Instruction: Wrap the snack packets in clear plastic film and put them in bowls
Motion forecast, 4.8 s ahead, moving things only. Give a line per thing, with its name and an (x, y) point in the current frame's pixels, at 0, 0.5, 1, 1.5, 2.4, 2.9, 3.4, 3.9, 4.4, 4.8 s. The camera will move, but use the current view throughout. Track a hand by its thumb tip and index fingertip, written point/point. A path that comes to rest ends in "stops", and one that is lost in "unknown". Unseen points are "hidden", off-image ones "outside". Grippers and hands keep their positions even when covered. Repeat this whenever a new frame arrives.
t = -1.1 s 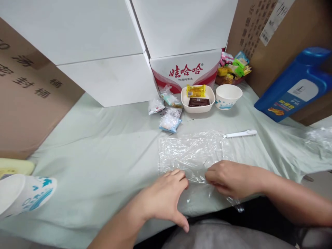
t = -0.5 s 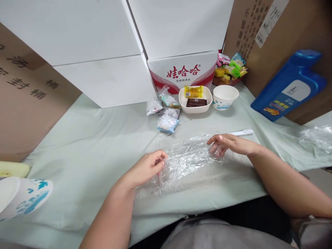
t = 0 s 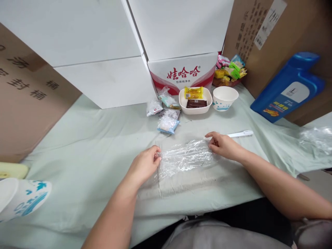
left hand: (159, 158)/(161, 155) (159, 151)/(158, 159) (165, 157)/(162, 161) (160, 154)/(160, 159) (165, 153)/(165, 151) (183, 176)/(183, 153) (178, 178)/(172, 169) (161, 172)/(163, 174) (160, 150)/(161, 151) (159, 148)/(159, 147)
right hand: (211, 146)/(205, 138) (212, 136)/(212, 141) (214, 143)/(214, 145) (215, 143)/(213, 142) (212, 138)/(214, 139) (205, 151)/(203, 145) (219, 168)/(211, 160) (224, 158)/(221, 161) (214, 144)/(213, 146) (213, 144)/(214, 142)

